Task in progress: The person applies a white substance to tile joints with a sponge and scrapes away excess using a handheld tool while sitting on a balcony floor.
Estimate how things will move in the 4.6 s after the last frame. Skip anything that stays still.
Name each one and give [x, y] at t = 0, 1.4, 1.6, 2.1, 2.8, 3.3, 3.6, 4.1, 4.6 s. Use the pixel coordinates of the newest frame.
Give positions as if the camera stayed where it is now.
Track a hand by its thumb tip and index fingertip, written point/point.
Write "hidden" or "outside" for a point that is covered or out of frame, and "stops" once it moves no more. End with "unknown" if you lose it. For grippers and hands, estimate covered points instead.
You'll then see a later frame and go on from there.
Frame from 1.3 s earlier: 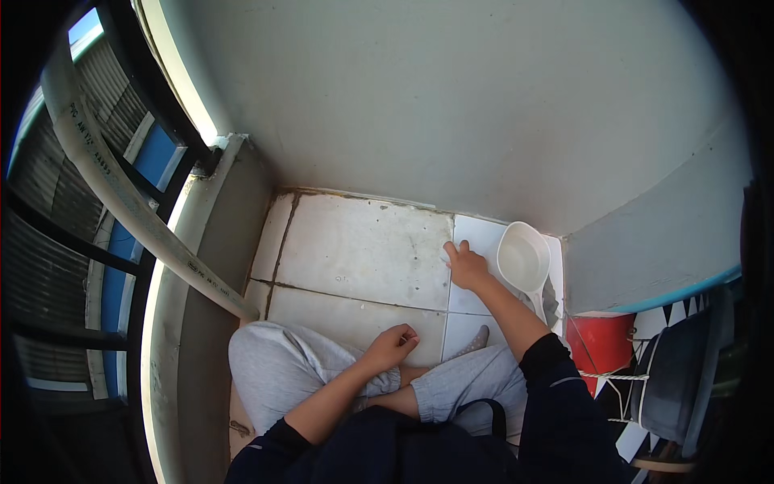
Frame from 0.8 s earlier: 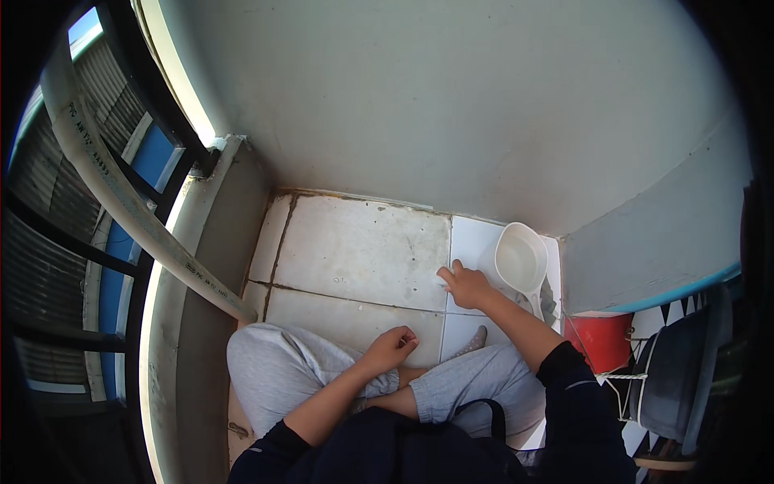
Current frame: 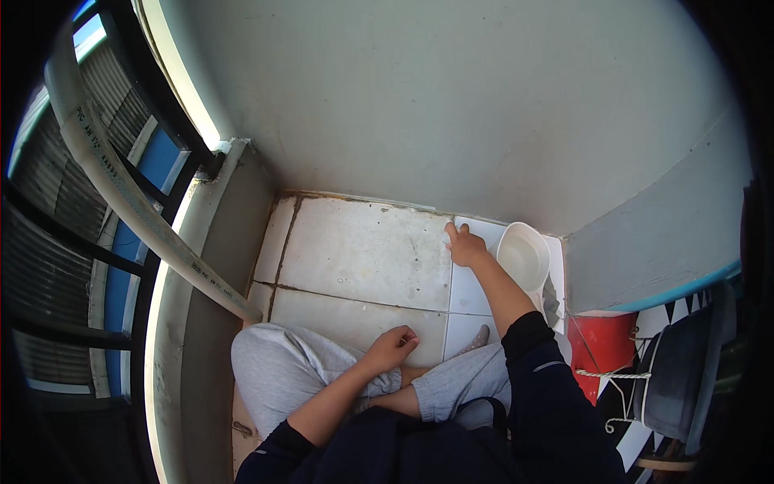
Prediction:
small white sponge: [456, 234] [448, 257] [451, 267] [446, 233] [446, 236] [448, 239] [441, 274] stops
right hand: [448, 246]/[450, 232] [447, 265]/[447, 249] [448, 273]/[450, 251] [441, 240]/[451, 227] [444, 242]/[450, 231] [446, 244]/[449, 232] [441, 280]/[441, 267] stops

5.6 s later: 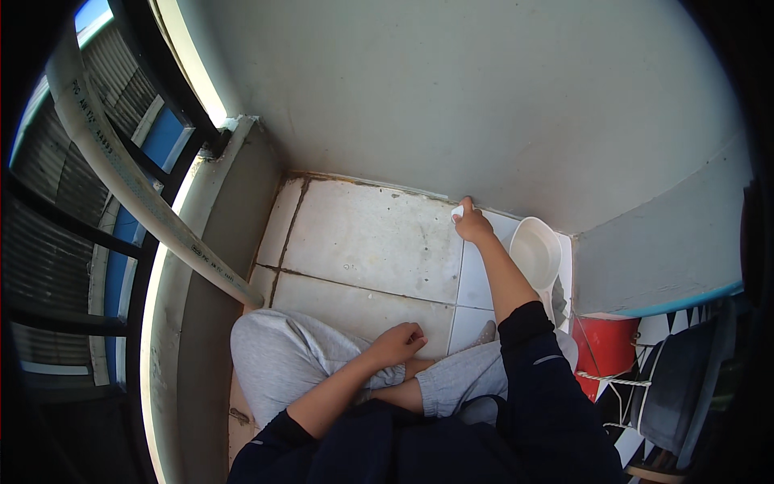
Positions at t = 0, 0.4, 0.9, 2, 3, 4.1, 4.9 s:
small white sponge: [458, 212] [443, 245] [436, 266] [444, 265] [458, 217] [454, 244] [459, 230]
right hand: [455, 215]/[463, 204] [443, 253]/[449, 238] [436, 272]/[440, 257] [441, 272]/[449, 259] [454, 221]/[465, 212] [452, 251]/[458, 238] [457, 237]/[462, 226]

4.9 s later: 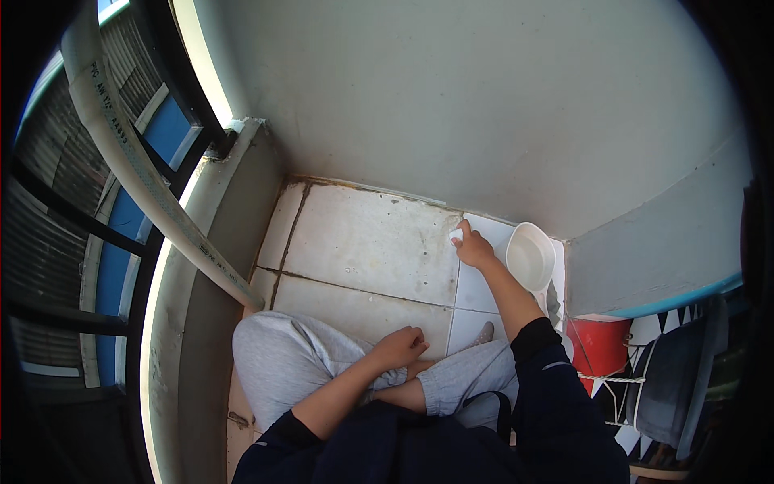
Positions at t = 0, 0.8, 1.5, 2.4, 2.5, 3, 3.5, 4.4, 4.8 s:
small white sponge: [457, 235] [443, 279] [441, 276] [441, 276] [440, 276] [441, 278] [447, 261] [452, 267] [450, 273]
left hand: [428, 347]/[420, 344] [425, 343]/[416, 341] [422, 349]/[431, 351] [408, 342]/[412, 344] [403, 344]/[409, 345] [424, 350]/[418, 341] stops
right hand: [455, 242]/[460, 231] [444, 282]/[449, 269] [436, 284]/[448, 269] [436, 284]/[447, 267] [436, 283]/[448, 269] [436, 285]/[447, 268] [448, 268]/[452, 254] [455, 277]/[456, 263] [453, 277]/[457, 264]

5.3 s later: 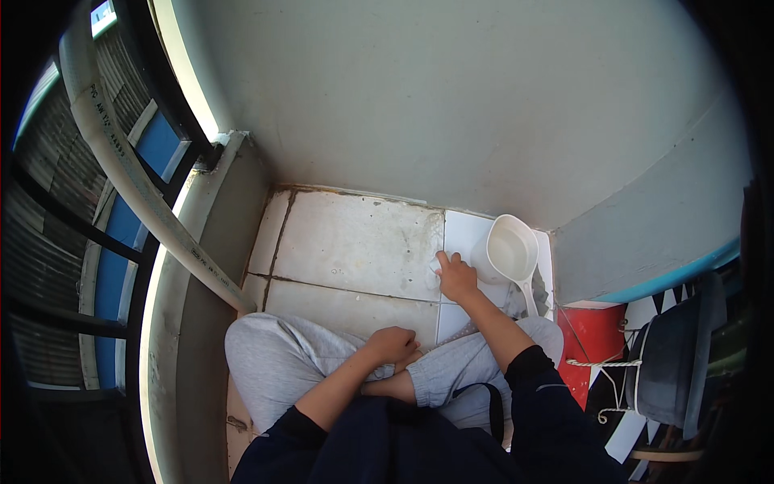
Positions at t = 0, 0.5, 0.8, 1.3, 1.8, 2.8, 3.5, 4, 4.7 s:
small white sponge: [437, 265] [434, 273] [436, 274] [441, 270] [441, 269] [439, 273] [437, 294] [441, 272] [436, 289]
right hand: [440, 273]/[442, 260] [437, 281]/[440, 267] [438, 282]/[442, 268] [441, 277]/[448, 263] [441, 281]/[444, 265] [444, 283]/[440, 268] [443, 296]/[435, 282] [441, 279]/[437, 266] [438, 295]/[434, 274]

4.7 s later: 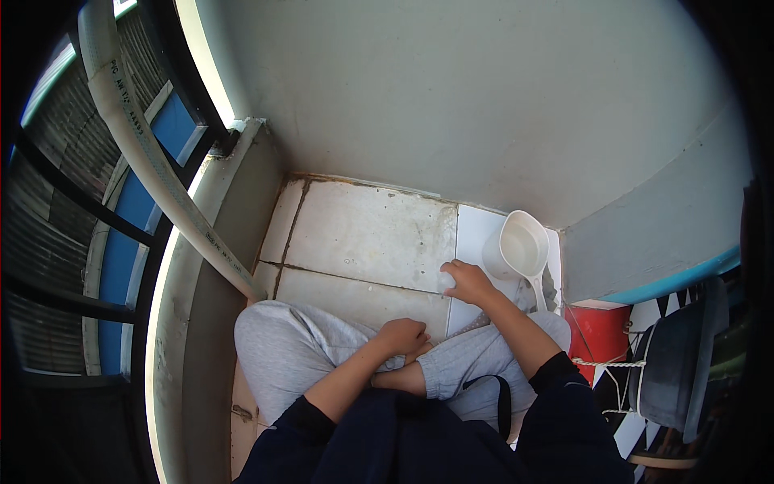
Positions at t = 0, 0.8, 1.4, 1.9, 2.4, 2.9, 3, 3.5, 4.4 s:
small white sponge: [447, 281] [452, 263] [452, 264] [448, 281] [451, 262] [443, 280] [450, 263] [438, 279] [459, 247]
right hand: [449, 286]/[446, 265] [452, 276]/[450, 256] [455, 276]/[453, 255] [452, 291]/[446, 272] [452, 275]/[450, 253] [448, 288]/[444, 268] [450, 279]/[449, 258] [441, 289]/[437, 268] [454, 256]/[456, 240]

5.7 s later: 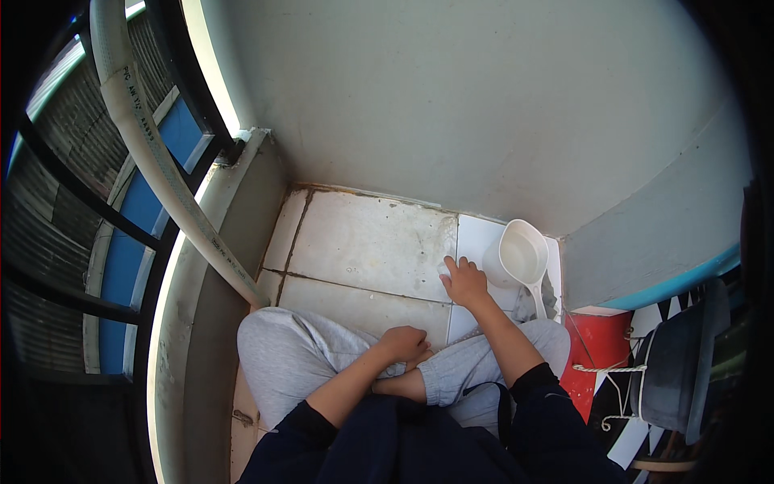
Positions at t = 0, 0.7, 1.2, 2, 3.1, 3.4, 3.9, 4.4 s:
small white sponge: [446, 270] [452, 229] [448, 282] [446, 254] [438, 270] [448, 236] [439, 274] [438, 267]
right hand: [444, 279]/[449, 264] [442, 236]/[448, 227] [442, 290]/[446, 278] [439, 264]/[445, 254] [431, 280]/[435, 270] [436, 245]/[442, 237] [431, 284]/[437, 274] [431, 277]/[436, 268]

